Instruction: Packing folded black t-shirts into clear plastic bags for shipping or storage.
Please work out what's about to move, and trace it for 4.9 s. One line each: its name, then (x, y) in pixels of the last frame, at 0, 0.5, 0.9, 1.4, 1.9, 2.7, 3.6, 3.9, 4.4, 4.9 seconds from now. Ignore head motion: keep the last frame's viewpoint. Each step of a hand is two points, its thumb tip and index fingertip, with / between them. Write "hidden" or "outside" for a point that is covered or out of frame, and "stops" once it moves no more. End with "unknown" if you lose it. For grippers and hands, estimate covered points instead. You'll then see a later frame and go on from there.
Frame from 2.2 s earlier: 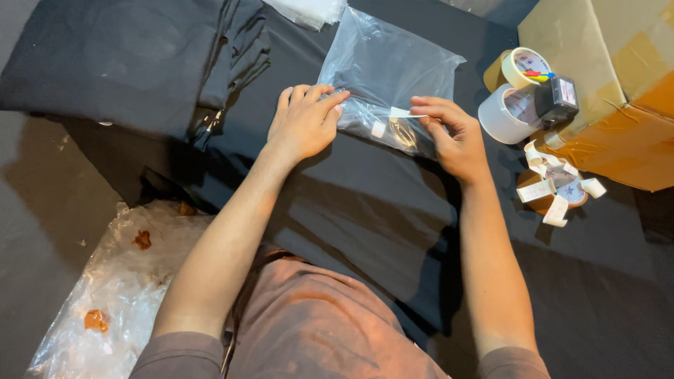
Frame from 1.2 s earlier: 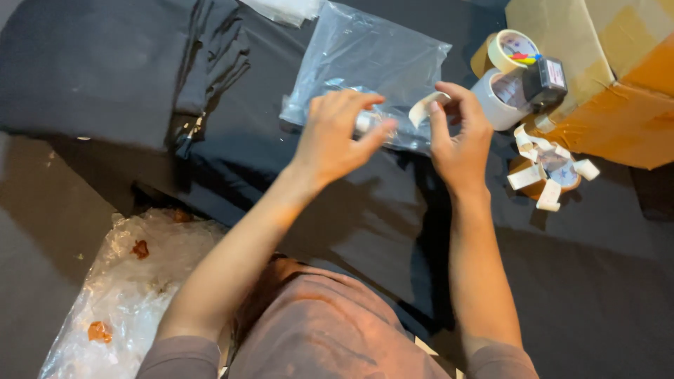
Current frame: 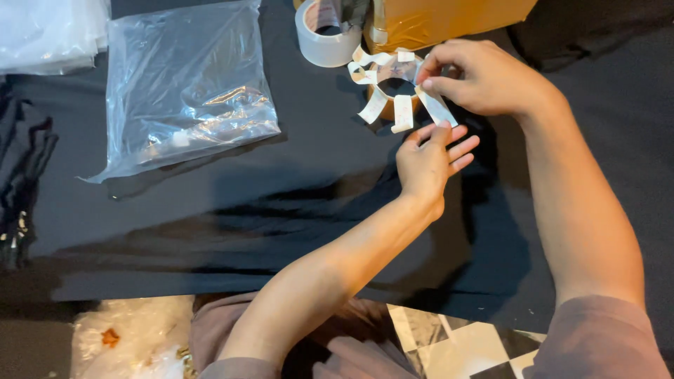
clear plastic bag: (187, 89) (187, 89) (187, 89) (187, 89) (198, 83) (201, 78) (210, 121) (229, 111) (226, 116) (236, 121)
folded black t-shirt: (187, 89) (187, 89) (187, 89) (187, 89) (194, 84) (202, 94) (241, 169) (264, 169) (269, 169) (261, 167)
white tape strip: (436, 107) (435, 105) (435, 102) (421, 97) (404, 92) stops
left hand: (446, 123)/(449, 125) (440, 124)/(437, 121) (439, 126)/(437, 118) (412, 174)/(411, 158) (128, 141)/(130, 127) (137, 137)/(141, 130) (91, 100)/(51, 89) (145, 87)/(139, 75) (132, 87)/(129, 108) (147, 94)/(133, 88)
right hand: (429, 85)/(421, 85) (428, 84)/(418, 74) (427, 75)/(430, 63) (312, 67)/(308, 55) (204, 150)/(236, 161) (209, 152)/(176, 101) (251, 146)/(244, 155) (228, 144)/(237, 100) (223, 141)/(268, 103) (240, 143)/(238, 96)

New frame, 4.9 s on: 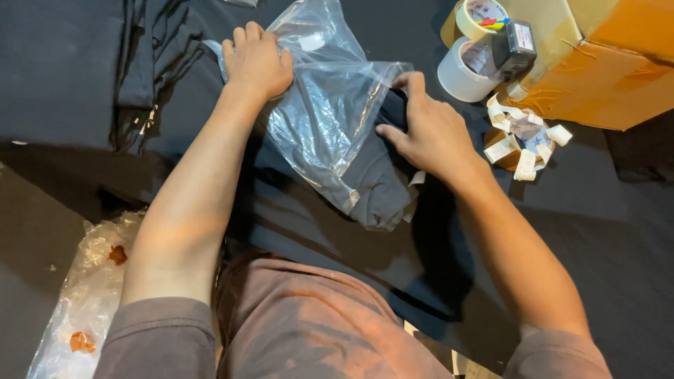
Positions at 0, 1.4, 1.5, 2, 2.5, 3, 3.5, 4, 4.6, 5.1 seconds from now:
clear plastic bag: (324, 105) (326, 91) (320, 85) (328, 61) (338, 56) (310, 45) (309, 63) (321, 96) (326, 136) (330, 104)
folded black t-shirt: (369, 158) (430, 58) (449, 23) outside outside (17, 44) (41, 41) stops
left hand: (286, 50)/(271, 39) (278, 63)/(252, 39) (277, 65)/(252, 38) (283, 60)/(249, 32) (288, 58)/(253, 45) (285, 57)/(254, 36) (253, 42)/(220, 23) (259, 48)/(240, 29) (324, 13)/(317, 21) outside
right hand: (379, 131)/(400, 92) (501, 75)/(480, 29) (508, 3)/outside outside outside outside (268, 14)/outside (368, 64)/(364, 20) (399, 105)/(399, 38) (411, 131)/(412, 93)

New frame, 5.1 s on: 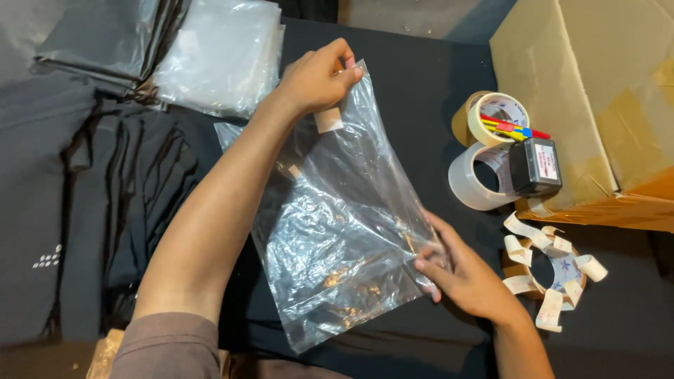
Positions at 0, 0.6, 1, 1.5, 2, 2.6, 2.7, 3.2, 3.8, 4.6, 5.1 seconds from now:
clear plastic bag: (332, 216) (332, 209) (328, 211) (341, 198) (329, 197) (303, 172) (314, 172) (324, 183) (346, 213) (338, 215) (340, 208)
left hand: (358, 73)/(348, 73) (361, 84)/(358, 86) (366, 86)/(360, 82) (251, 97)/(242, 91) (221, 98)/(212, 90) (249, 112)/(220, 76) (256, 126)/(209, 91) (275, 192)/(276, 171) (266, 192)/(245, 156) (256, 181)/(254, 163) (262, 188)/(260, 179)
right hand: (418, 265)/(420, 211) (433, 243)/(436, 230) (434, 259)/(429, 250) (386, 118)/(390, 108) (379, 84)/(382, 89) (388, 183)/(402, 124) (396, 186)/(410, 133) (408, 186)/(407, 179) (423, 218)/(416, 176) (415, 190)/(434, 156) (417, 193)/(425, 162)

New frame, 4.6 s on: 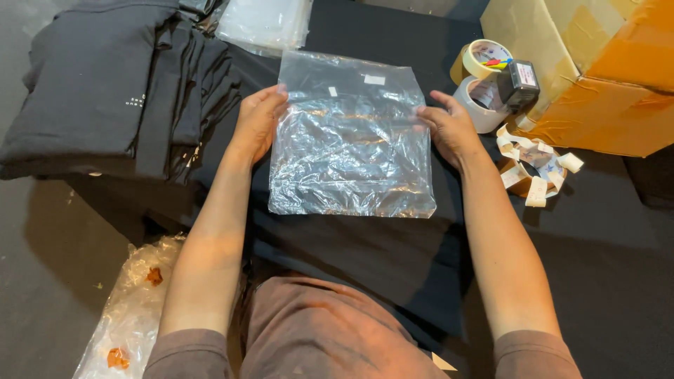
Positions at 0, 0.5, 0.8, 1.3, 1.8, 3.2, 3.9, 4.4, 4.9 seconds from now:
clear plastic bag: (352, 137) (354, 123) (355, 121) (357, 143) (359, 145) (352, 147) stops
left hand: (287, 94)/(285, 85) (291, 103)/(290, 93) (287, 105)/(284, 100) (295, 100)/(284, 76) (295, 102)/(288, 108) (351, 123)/(349, 104) (348, 126)/(347, 111) (348, 129)/(347, 109) (342, 140)/(345, 111)
right hand: (417, 112)/(432, 92) (418, 110)/(425, 83) (423, 105)/(427, 97) (417, 107)/(426, 85) (426, 118)/(431, 112) (368, 121)/(365, 99) (362, 128)/(361, 111) (364, 126)/(360, 109) (338, 111)/(343, 96)

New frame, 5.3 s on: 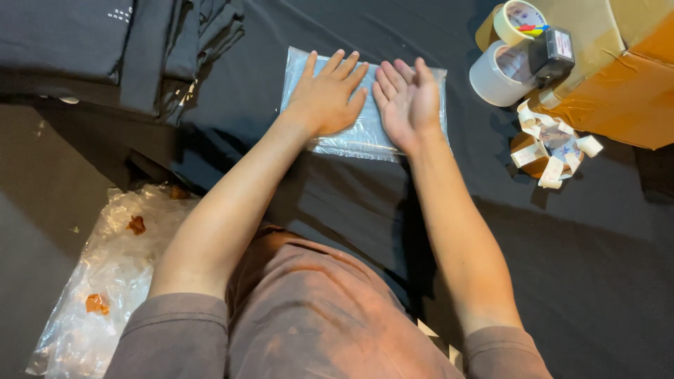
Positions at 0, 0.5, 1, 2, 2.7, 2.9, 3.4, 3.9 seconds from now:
left hand: (365, 90)/(366, 64) (365, 87)/(365, 61) (364, 88)/(365, 63) (387, 126)/(365, 65) (380, 123)/(367, 65) (381, 122)/(368, 64) (387, 114)/(365, 67) (364, 88)/(359, 77)
right hand: (419, 61)/(394, 60) (438, 76)/(397, 68) (439, 78)/(397, 68) (469, 73)/(435, 65) (372, 88)/(378, 68) (376, 90)/(379, 67) (382, 85)/(379, 71) (388, 90)/(394, 69)

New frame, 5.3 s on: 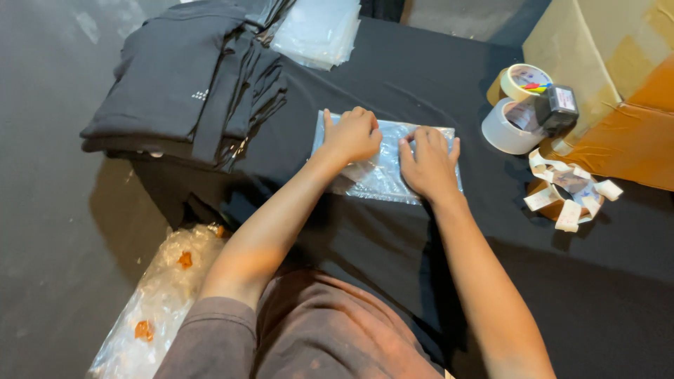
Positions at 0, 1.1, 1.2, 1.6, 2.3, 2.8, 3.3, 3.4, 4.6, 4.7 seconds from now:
clear plastic bag: (384, 158) (388, 158) (389, 159) (388, 157) (384, 157) (382, 159) (385, 159) (385, 159) (376, 117) (376, 115)
left hand: (375, 130)/(374, 129) (385, 152)/(384, 132) (383, 153)/(383, 133) (385, 153)/(381, 131) (338, 110)/(344, 97) (342, 130)/(333, 126) (344, 122)/(333, 111) (347, 116)/(336, 108) (358, 87)/(361, 86) (352, 83)/(355, 82)
right hand: (401, 142)/(408, 144) (399, 144)/(407, 132) (390, 143)/(397, 130) (423, 135)/(430, 120) (426, 143)/(431, 129) (432, 154)/(448, 133) (443, 143)/(445, 125) (436, 148)/(443, 121) (443, 121)/(461, 122) (434, 112)/(444, 118)

